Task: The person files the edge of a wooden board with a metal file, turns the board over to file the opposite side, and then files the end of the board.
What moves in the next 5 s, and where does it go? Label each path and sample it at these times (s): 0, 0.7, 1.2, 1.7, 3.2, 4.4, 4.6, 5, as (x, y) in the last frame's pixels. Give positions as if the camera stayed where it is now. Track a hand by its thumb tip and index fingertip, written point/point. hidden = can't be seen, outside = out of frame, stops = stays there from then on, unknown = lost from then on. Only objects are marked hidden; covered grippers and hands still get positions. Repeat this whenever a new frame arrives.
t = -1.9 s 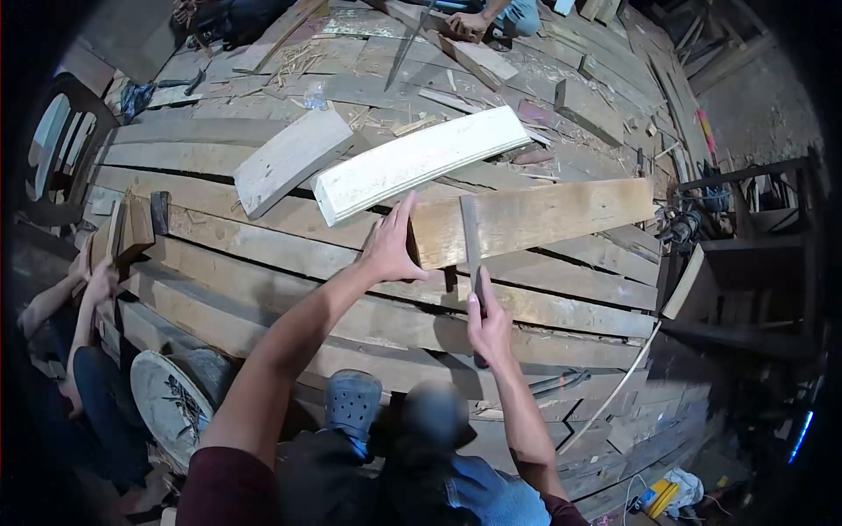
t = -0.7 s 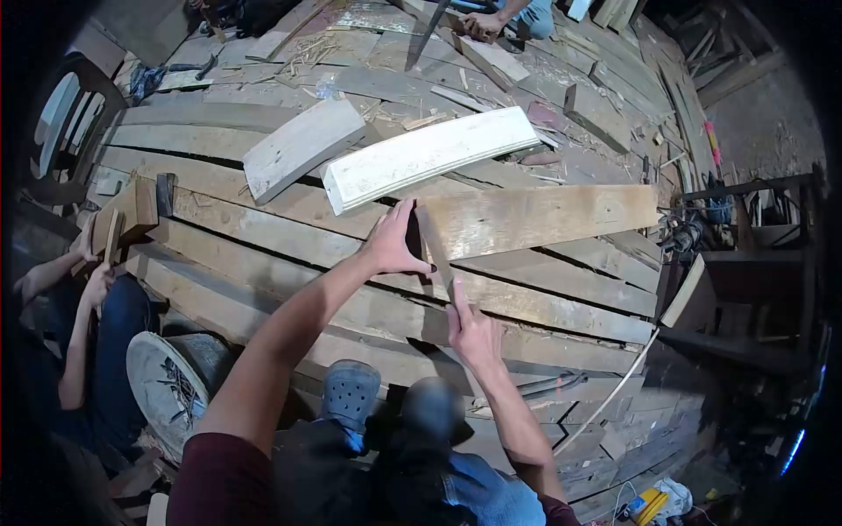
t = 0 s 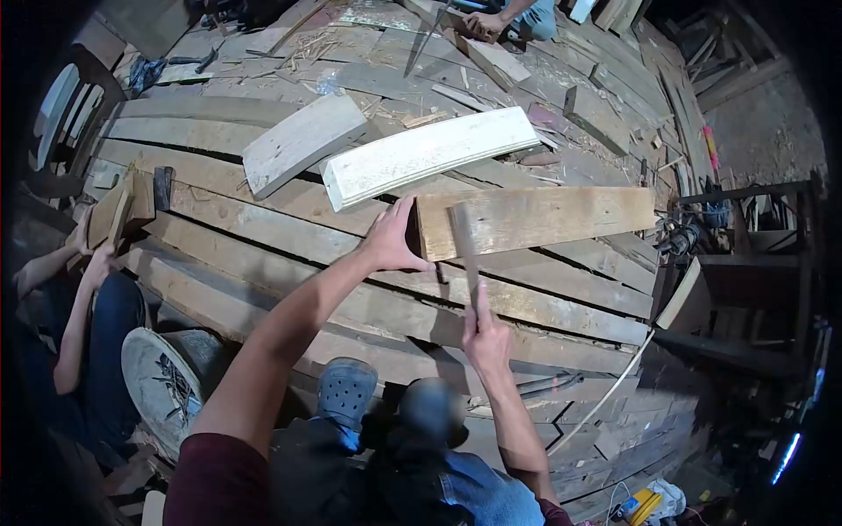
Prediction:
metal file with red and black handle: (472, 277) (500, 294) (484, 292) (444, 299) (496, 280) (490, 277) (480, 280) (450, 284)
right hand: (468, 313)/(483, 282) (485, 321)/(505, 297) (476, 323)/(493, 296) (445, 332)/(453, 300) (483, 306)/(502, 278) (480, 304)/(499, 275) (473, 307)/(490, 277) (447, 315)/(458, 282)

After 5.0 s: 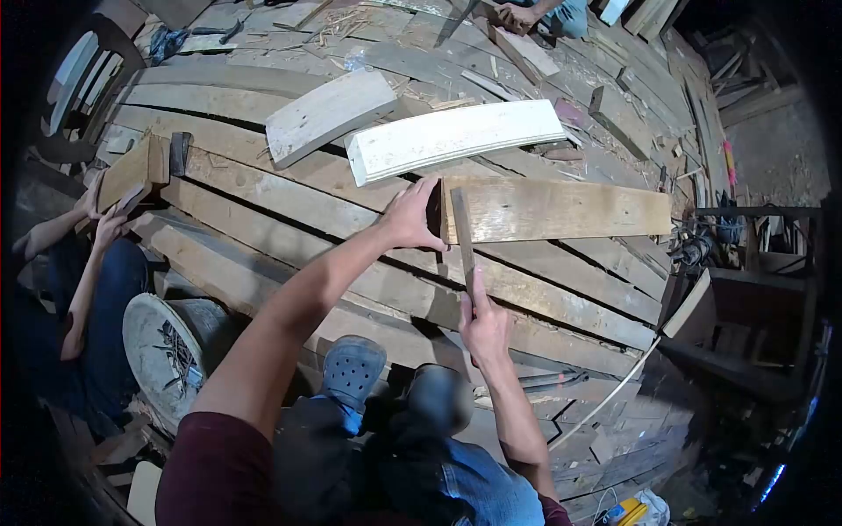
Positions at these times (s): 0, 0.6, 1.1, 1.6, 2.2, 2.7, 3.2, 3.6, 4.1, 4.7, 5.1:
metal file with red and black handle: (470, 268) (451, 282) (467, 309) (457, 313) (454, 312) (450, 292) (449, 267) (450, 272) (450, 273) (449, 266) (450, 258)
left hand: (443, 247)/(436, 176) (444, 245)/(438, 175) (435, 226)/(439, 178) (448, 172)/(450, 174) (446, 165)/(448, 175) (446, 167)/(448, 176) (441, 157)/(448, 176) stops
right hand: (464, 299)/(478, 266) (451, 315)/(462, 283) (469, 345)/(481, 325) (453, 342)/(462, 333) (448, 345)/(459, 332) (446, 328)/(455, 311) (447, 305)/(454, 287) (446, 307)/(453, 289) (446, 307)/(453, 288) (445, 300)/(453, 280) (445, 291)/(454, 270)

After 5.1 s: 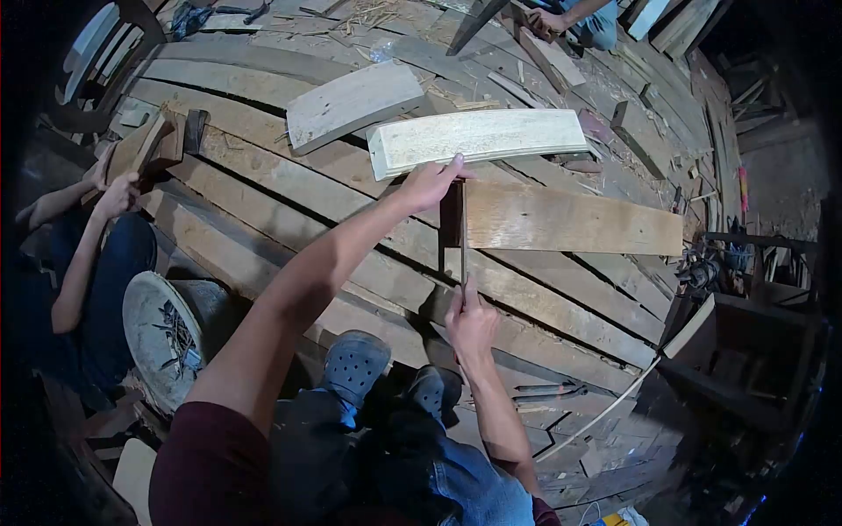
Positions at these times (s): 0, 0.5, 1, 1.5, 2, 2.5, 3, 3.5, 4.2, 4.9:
light brown wooden board: (576, 221) (576, 221) (579, 223) (580, 224) (578, 223) (579, 223) (582, 221) (544, 223) (518, 221) (487, 214)
metal file with red and black handle: (464, 262) (463, 262) (453, 301) (450, 312) (481, 286) (474, 286) (474, 280) (444, 290) (493, 273) (387, 280)
left hand: (460, 156)/(469, 179) (459, 154)/(469, 178) (464, 162)/(466, 175) (477, 191)/(466, 177) (447, 212)/(457, 171) (457, 252)/(470, 169) (461, 248)/(470, 173) (396, 249)/(406, 175) (410, 228)/(413, 167) (337, 159)/(332, 136)
right hand: (457, 294)/(468, 274) (456, 293)/(468, 275) (442, 318)/(449, 301) (440, 363)/(450, 345) (474, 321)/(480, 305) (468, 339)/(477, 317) (469, 332)/(480, 314) (461, 346)/(478, 322) (496, 332)/(505, 318) (416, 329)/(423, 308)

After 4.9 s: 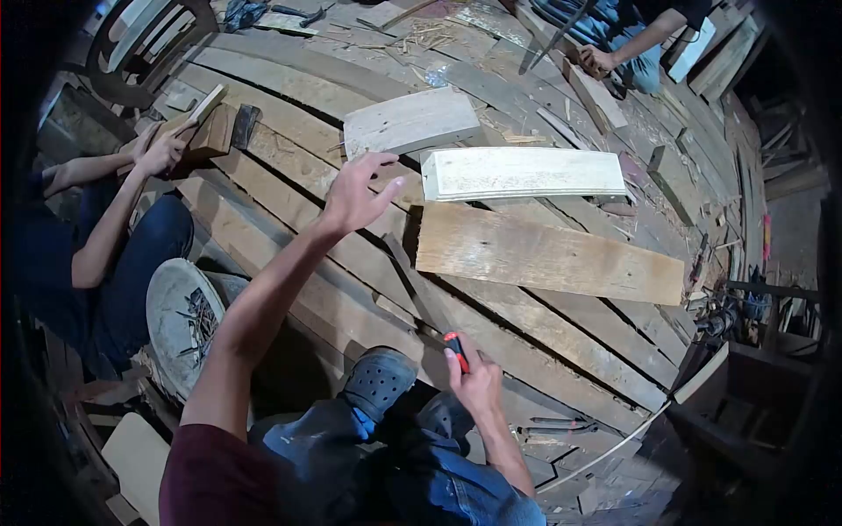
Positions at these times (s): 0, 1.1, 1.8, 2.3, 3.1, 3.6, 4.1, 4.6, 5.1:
light brown wooden board: (550, 256) (550, 256) (550, 256) (550, 256) (550, 256) (550, 256) (550, 256) (557, 257) (585, 264)
metal file with red and black handle: (428, 302) (447, 261) (455, 251) (483, 217) (455, 258) (436, 205) (445, 264) (527, 305) (516, 335)
left hand: (395, 180)/(392, 156) (370, 202)/(366, 188) (368, 192)/(370, 183) (371, 196)/(371, 189) (373, 197)/(374, 191) (369, 195)/(372, 192) (373, 191)/(379, 188) (414, 222)/(414, 208) (457, 279)/(490, 209)
right hand: (450, 353)/(459, 333) (503, 261)/(493, 247) (508, 267)/(506, 242) (538, 252)/(538, 224) (524, 264)/(508, 246) (485, 201)/(480, 189) (513, 281)/(494, 260) (558, 351)/(567, 332) (521, 382)/(529, 378)

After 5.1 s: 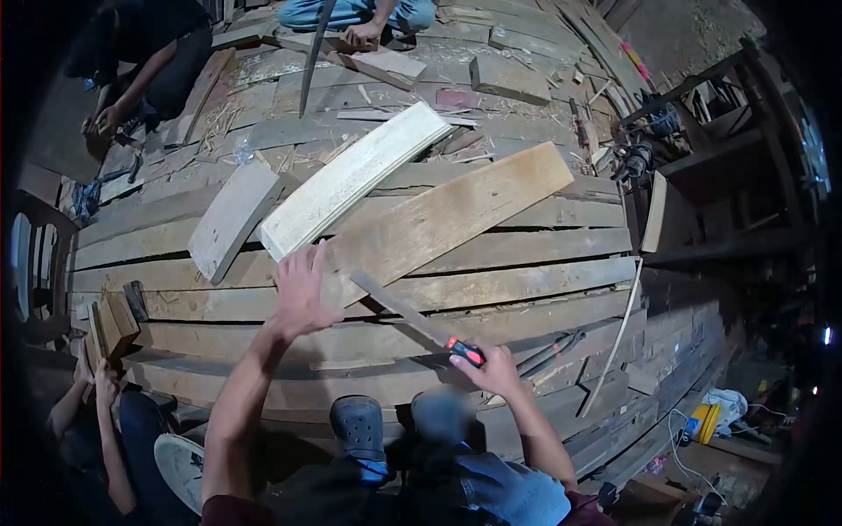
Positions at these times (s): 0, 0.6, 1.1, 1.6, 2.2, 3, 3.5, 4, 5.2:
light brown wooden board: (442, 218) (395, 240) (363, 256) (351, 261) (319, 275) (319, 271) (357, 261) stops
metal file with red and black handle: (421, 322) (438, 289) (436, 282) (421, 296) (412, 295) (397, 292) (435, 263) (474, 247) (540, 219)
left hand: (339, 313)/(320, 242) (325, 329)/(291, 259) (348, 312)/(336, 244) (327, 325)/(333, 267) (337, 320)/(310, 249) stops
right hand: (454, 357)/(463, 347) (461, 335)/(470, 329) (440, 333)/(442, 343) (425, 345)/(429, 357) (418, 349)/(418, 352) (423, 334)/(427, 330) (459, 301)/(465, 294) (490, 280)/(497, 278) (544, 252)/(553, 256)

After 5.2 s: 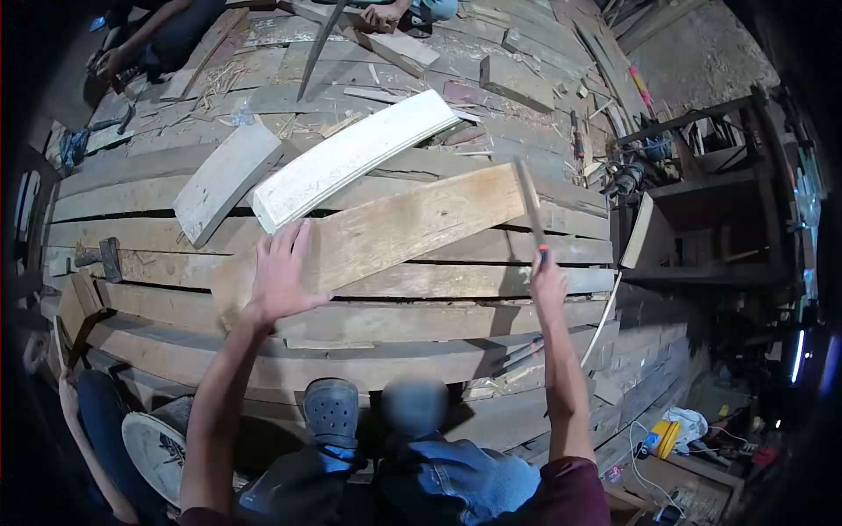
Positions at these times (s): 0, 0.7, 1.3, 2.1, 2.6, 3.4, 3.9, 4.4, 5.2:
light brown wooden board: (376, 234) (375, 235) (377, 234) (368, 236) (367, 240) (351, 244) stops
metal file with red and black handle: (534, 221) (510, 218) (512, 233) (533, 212) (503, 222) (483, 236) (400, 272) stops
right hand: (535, 253)/(542, 258) (520, 256)/(529, 250) (521, 273)/(530, 256) (535, 248)/(540, 243) (514, 261)/(520, 245) (484, 276)/(492, 259) (398, 330)/(402, 318) (393, 332)/(399, 331) (390, 335)/(395, 325)

